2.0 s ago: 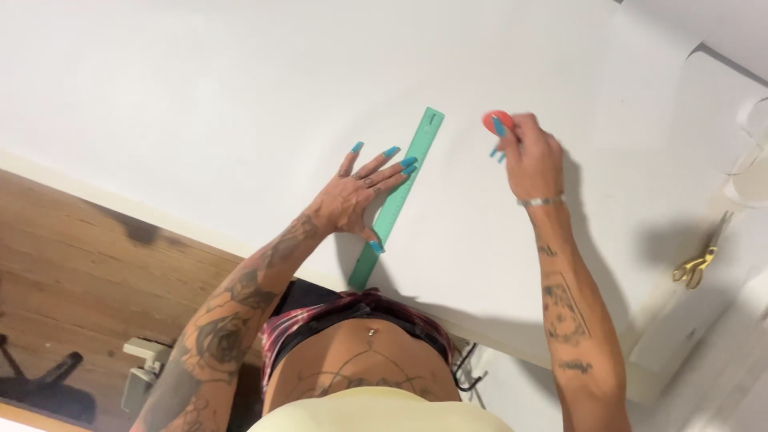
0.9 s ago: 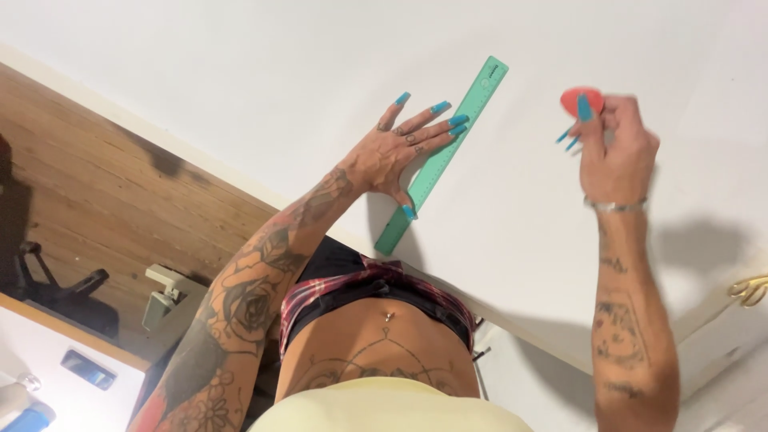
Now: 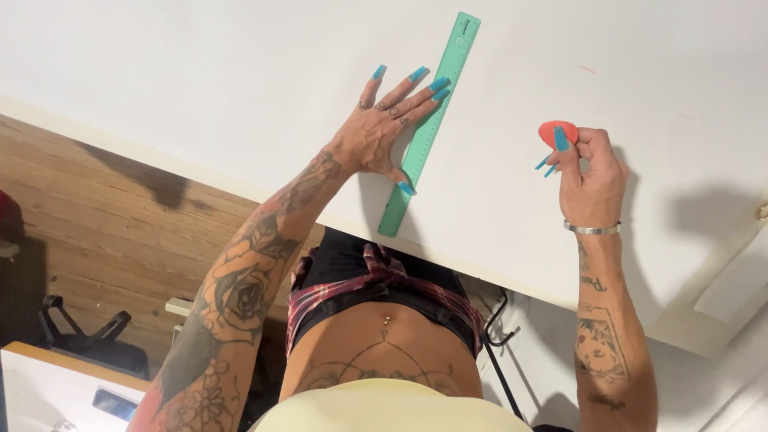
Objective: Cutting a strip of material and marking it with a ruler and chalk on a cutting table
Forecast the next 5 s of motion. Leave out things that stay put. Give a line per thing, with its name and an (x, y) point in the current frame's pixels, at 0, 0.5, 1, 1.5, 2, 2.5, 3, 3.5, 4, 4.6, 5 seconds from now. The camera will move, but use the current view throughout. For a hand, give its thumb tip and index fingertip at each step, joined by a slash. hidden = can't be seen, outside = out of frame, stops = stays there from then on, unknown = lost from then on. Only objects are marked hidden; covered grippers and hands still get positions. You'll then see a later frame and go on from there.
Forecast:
red tailor's chalk: (558, 134) (570, 90) outside outside (485, 3) (480, 5) (466, 1) (465, 2) (605, 185) (592, 270) (535, 300)
right hand: (564, 137)/(567, 142) (577, 97)/(579, 99) outside outside (493, 7)/(504, 3) (488, 11)/(498, 4) (469, 1)/outside (466, 1)/(479, 1) (603, 195)/(606, 194) (591, 277)/(587, 278) (534, 307)/(529, 306)

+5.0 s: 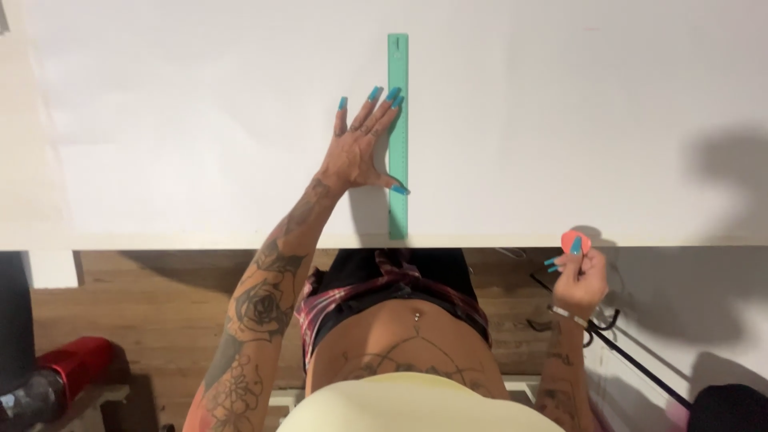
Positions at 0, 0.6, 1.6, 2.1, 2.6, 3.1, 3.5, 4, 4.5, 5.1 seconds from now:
green plastic ruler: (398, 137) (389, 138) (382, 135) (383, 135) (386, 133) (384, 120) stops
red tailor's chalk: (576, 244) (574, 250) (570, 229) (564, 218) (580, 142) (412, 3) outside outside outside (388, 9)
left hand: (405, 188)/(395, 106) (396, 186)/(388, 106) (391, 186)/(378, 105) (393, 186)/(380, 103) (394, 185)/(383, 105) (395, 177)/(386, 93) (393, 177)/(384, 96) (394, 178)/(380, 92) (392, 179)/(382, 92) (394, 172)/(381, 89)
right hand: (578, 250)/(573, 252) (577, 257)/(571, 259) (574, 237)/(572, 239) (566, 227)/(564, 228) (584, 153)/(584, 152) (418, 4)/outside outside outside outside (383, 11)/(404, 2)

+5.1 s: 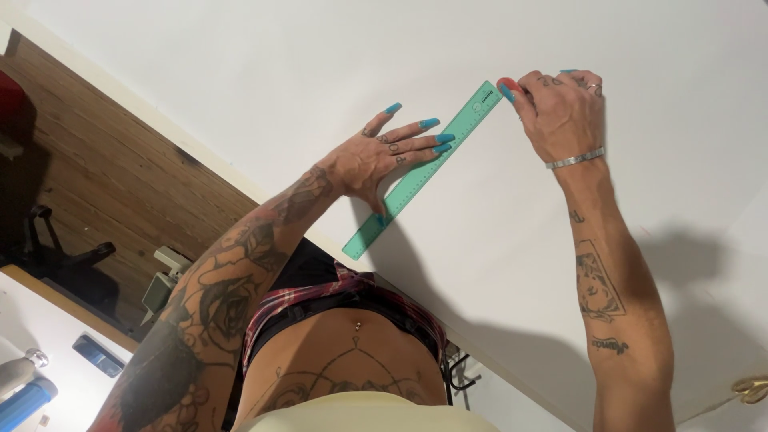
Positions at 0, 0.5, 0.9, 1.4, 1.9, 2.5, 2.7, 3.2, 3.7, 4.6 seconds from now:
green plastic ruler: (422, 172) (421, 170) (420, 169) (423, 167) (421, 167) (418, 174) (416, 175) (391, 179) (322, 124) (323, 118)
red tailor's chalk: (509, 88) (509, 87) (500, 84) (497, 78) (492, 78) (531, 100) (662, 196) (441, 350) (370, 350) (364, 335)
left hand: (390, 223)/(440, 150) (378, 218)/(438, 151) (380, 217)/(437, 150) (394, 218)/(437, 147) (381, 224)/(436, 149) (377, 223)/(436, 157) (379, 227)/(436, 154) (359, 231)/(410, 153) (293, 175)/(339, 91) (293, 174)/(340, 87)
right hand: (504, 87)/(527, 96) (517, 94)/(525, 92) (505, 89)/(515, 89) (491, 75)/(514, 85) (484, 74)/(511, 85) (537, 105)/(542, 104) (658, 201)/(653, 207) (440, 358)/(436, 354) (366, 357)/(358, 356) (360, 339)/(357, 340)

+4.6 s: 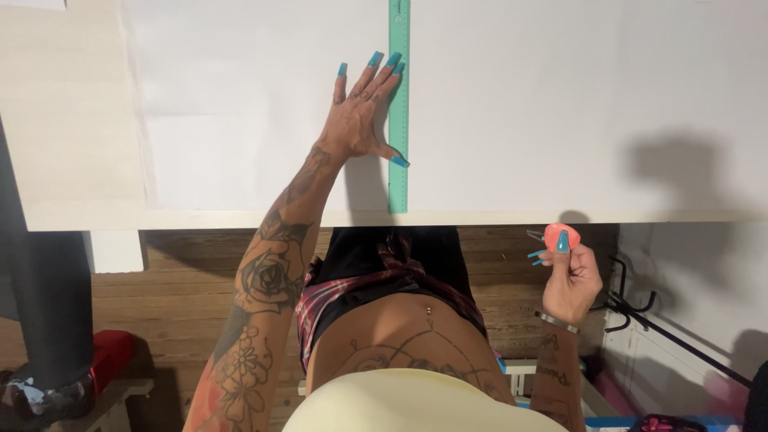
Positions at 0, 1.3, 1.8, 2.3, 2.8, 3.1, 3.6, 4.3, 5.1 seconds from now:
green plastic ruler: (398, 103) (400, 104) (399, 105) (397, 107) (404, 115) (411, 99) (424, 77) (436, 43) (439, 30)
red tailor's chalk: (562, 238) (559, 240) (557, 238) (549, 230) (550, 178) (515, 54) outside outside outside
left hand: (404, 165)/(394, 73) (403, 165)/(396, 73) (402, 165)/(394, 73) (399, 165)/(393, 74) (408, 162)/(406, 73) (421, 146)/(408, 62) (434, 137)/(425, 45) (438, 111)/outside (435, 106)/outside
right hand: (563, 241)/(559, 248) (561, 241)/(554, 250) (558, 241)/(554, 244) (551, 235)/(548, 239) (552, 189)/(547, 188) (522, 64)/(521, 66) outside outside outside

